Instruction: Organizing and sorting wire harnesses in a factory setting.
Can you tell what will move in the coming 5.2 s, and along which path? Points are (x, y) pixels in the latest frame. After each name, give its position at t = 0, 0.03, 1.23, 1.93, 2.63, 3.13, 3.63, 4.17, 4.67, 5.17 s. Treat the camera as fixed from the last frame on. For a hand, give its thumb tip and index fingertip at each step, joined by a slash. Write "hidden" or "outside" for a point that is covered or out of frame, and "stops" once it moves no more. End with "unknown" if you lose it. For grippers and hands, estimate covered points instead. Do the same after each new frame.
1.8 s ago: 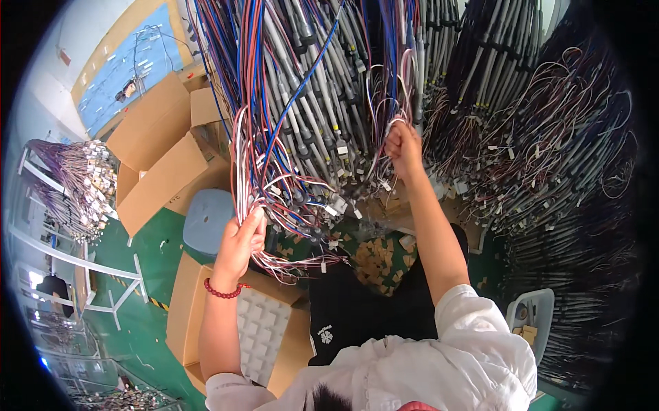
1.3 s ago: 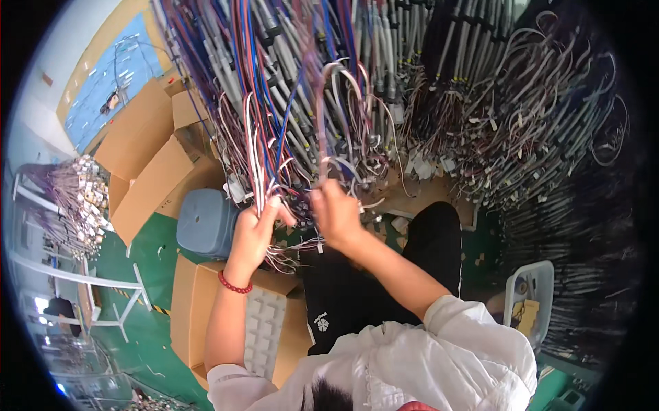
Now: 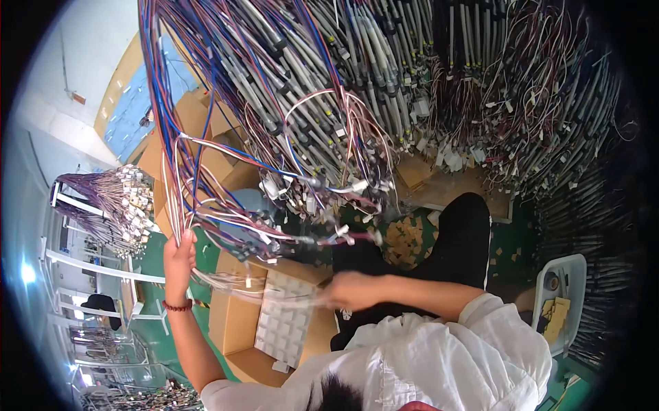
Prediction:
bundle of red, white and blue wires: (180, 206) (181, 202) (178, 199) (218, 188) (232, 169) (300, 163) (288, 165) (269, 176) (280, 169) (278, 154)
left hand: (185, 228)/(190, 241) (185, 231)/(190, 243) (185, 227)/(190, 239) (226, 213)/(230, 227) (237, 201)/(242, 214) (317, 185)/(320, 183) (302, 182)/(306, 196) (284, 195)/(288, 210) (293, 189)/(293, 205) (282, 176)/(278, 198)
right hand: (329, 303)/(319, 293) (330, 311)/(324, 305) (361, 88)/(362, 83) (432, 122)/(427, 119) (319, 131)/(323, 131) (318, 211)/(323, 179) (350, 219)/(355, 212) (345, 156)/(338, 145) (343, 179)/(341, 170) (393, 144)/(392, 135)

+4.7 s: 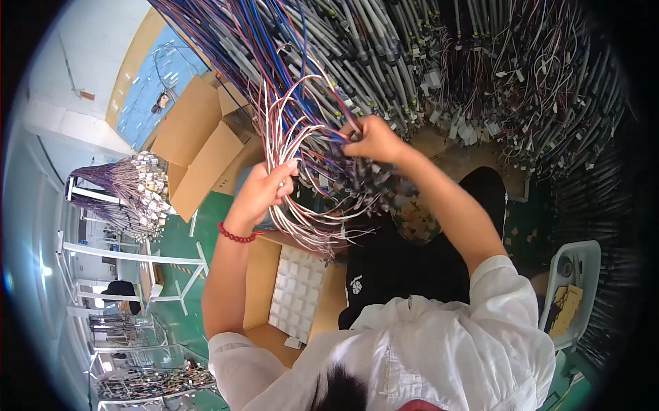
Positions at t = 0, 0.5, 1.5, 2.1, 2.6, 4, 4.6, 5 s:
bundle of red, white and blue wires: (281, 144) (278, 129) (295, 130) (288, 145) (325, 129) (385, 113) (360, 155) (385, 145)
left hand: (292, 161)/(293, 178) (281, 150)/(279, 171) (302, 151)/(309, 165) (300, 170)/(312, 175) (342, 171)/(343, 183) (382, 220)/(377, 222) (303, 228)/(311, 216) (386, 208)/(371, 190)
right hand: (346, 152)/(344, 143) (396, 115)/(395, 106) (403, 128)/(406, 96) (335, 159)/(327, 137) (314, 132)/(308, 129) (367, 112)/(378, 132) (346, 173)/(360, 190) (363, 190)/(367, 193)

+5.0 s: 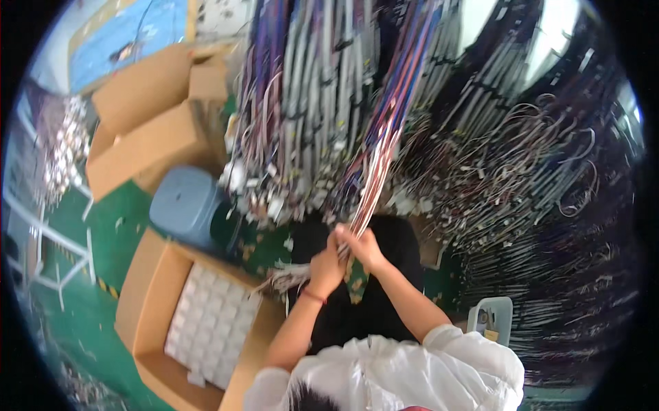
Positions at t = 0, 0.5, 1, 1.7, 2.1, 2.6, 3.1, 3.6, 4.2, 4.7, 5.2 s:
bundle of red, white and blue wires: (371, 195) (366, 192) (316, 187) (366, 215) (362, 203) (368, 222) (372, 229) (368, 228) (362, 229) stops
bunch of gray-sleeved wire harnesses: hidden (449, 71) (452, 50) hidden hidden hidden hidden hidden hidden hidden hidden
small white plastic cap: (196, 379) (196, 379) (196, 379) (196, 379) (196, 379) (196, 379) (199, 374) hidden hidden hidden (192, 288)
small white plastic cap: hidden hidden hidden hidden hidden hidden (239, 374) (239, 374) (247, 379) (233, 345) (215, 290)
left hand: (348, 252)/(337, 232) (339, 251)/(332, 251) (302, 245)/(292, 257) (352, 276)/(343, 274) (337, 279)/(324, 256) (276, 295)/(267, 286) (202, 378)/(189, 372) (227, 380)/(223, 376) (252, 374)/(238, 380) (229, 355)/(229, 363) (189, 301)/(199, 282)
right hand: (341, 230)/(341, 234) (427, 35)/(444, 30) outside/(462, 3) (393, 242)/(377, 238) (344, 227)/(336, 223) (355, 230)/(349, 234) (364, 227)/(370, 241) (359, 231)/(369, 244) (354, 239)/(355, 250) (348, 240)/(353, 254) (349, 239)/(348, 245)

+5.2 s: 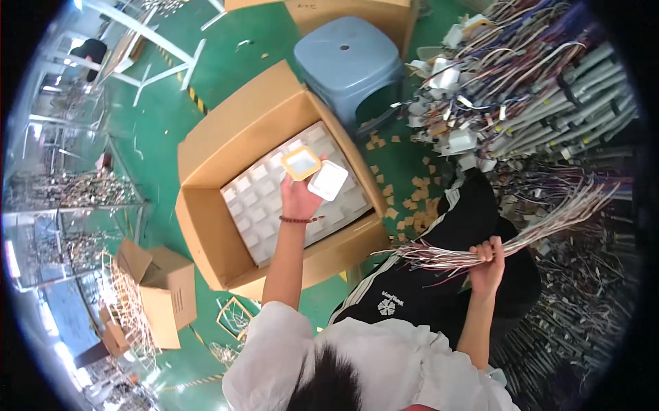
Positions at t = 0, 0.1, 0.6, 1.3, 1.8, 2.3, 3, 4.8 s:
bundle of red, white and blue wires: (520, 240) (519, 240) (515, 240) (521, 233) (526, 225) (531, 227) (515, 234) (534, 240)
white molded sheet of plastic caps: (278, 200) (278, 200) (278, 200) (278, 200) (278, 200) (278, 200) (289, 196) (394, 169)
small white plastic cap: (301, 162) (298, 166) (307, 181) (311, 163) (353, 56) outside hidden hidden
small white plastic cap: (327, 180) (321, 183) (320, 195) (319, 188) (351, 90) outside hidden hidden
left hand: (287, 174)/(311, 157) (287, 179)/(307, 158) (312, 192)/(310, 175) (316, 170)/(314, 165) (358, 68)/(350, 59) outside (335, 210)/(329, 197) (383, 209)/(383, 176)
right hand: (498, 239)/(494, 244) (501, 239)/(496, 246) (493, 239)/(487, 252) (499, 236)/(491, 250) (493, 233)/(486, 245) (489, 237)/(482, 251) (500, 241)/(496, 239) (494, 225)/(493, 224)

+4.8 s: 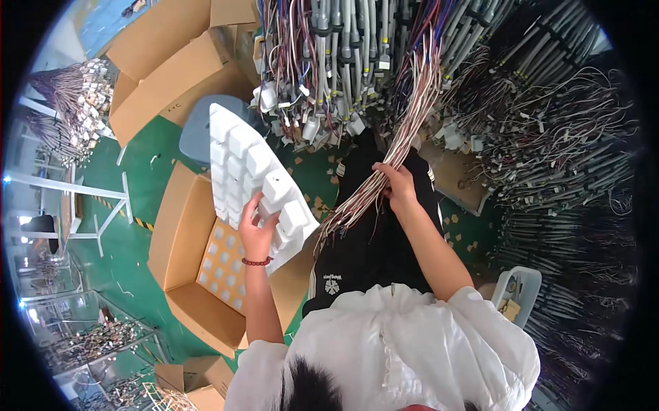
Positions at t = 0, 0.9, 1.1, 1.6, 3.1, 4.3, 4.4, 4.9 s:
bundle of red, white and blue wires: (399, 149) (378, 164) stops
white molded sheet of plastic caps: (257, 185) (239, 223) (242, 228) (236, 261) (191, 311) (198, 315) (199, 318) (204, 320)
small white plastic cap: hidden hidden (294, 199) (289, 162) (228, 215) stops
left hand: (276, 215)/(261, 194) (294, 224)/(275, 210) (278, 275)/(299, 270) (241, 294)/(245, 280) (213, 318)/(197, 307) (204, 328)/(186, 313) stops
right hand: (379, 165)/(382, 165) (314, 212)/(301, 192) (287, 220)/(286, 196) (277, 145)/(265, 158) (217, 251)/(217, 252) (237, 268)/(245, 253) (243, 281)/(255, 274) (257, 303)/(257, 280)

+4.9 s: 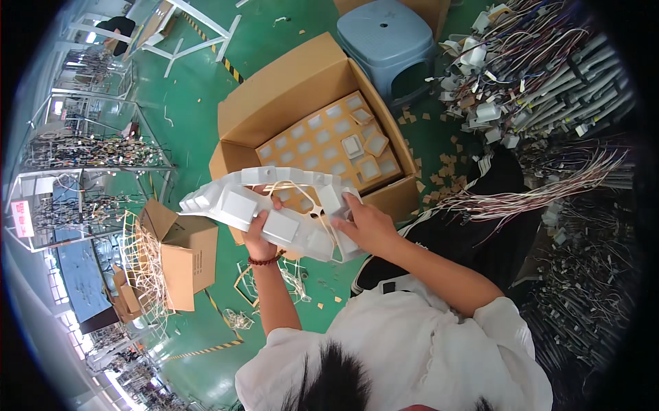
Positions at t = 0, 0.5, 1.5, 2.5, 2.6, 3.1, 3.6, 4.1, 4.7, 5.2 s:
white molded sheet of plastic caps: (273, 208) (279, 206) (283, 202) (303, 198) (318, 198) (313, 210) (313, 212) (310, 217) (295, 213) (243, 193)
small white plastic cap: (347, 238) (412, 149) (404, 135) (328, 111) stops
small white plastic cap: hidden hidden hidden hidden hidden hidden (350, 228) (374, 175) (394, 103) (389, 160)
left hand: (265, 216)/(251, 186) (238, 225)/(229, 197) (238, 232)/(242, 212) (256, 230)/(263, 214) (307, 244)/(303, 233) (321, 227)/(341, 217) (335, 225)/(352, 225) (323, 227)/(341, 234) (274, 236)/(288, 249) (175, 226)/(186, 227)
right hand: (337, 223)/(349, 199) (421, 133)/(412, 129) (413, 123)/(400, 126) (348, 207)/(362, 192) (341, 218)/(356, 204) (343, 248)/(351, 215) (348, 243)/(352, 216) (379, 152)/(371, 165) (389, 101)/(399, 86) (383, 162)/(392, 149)

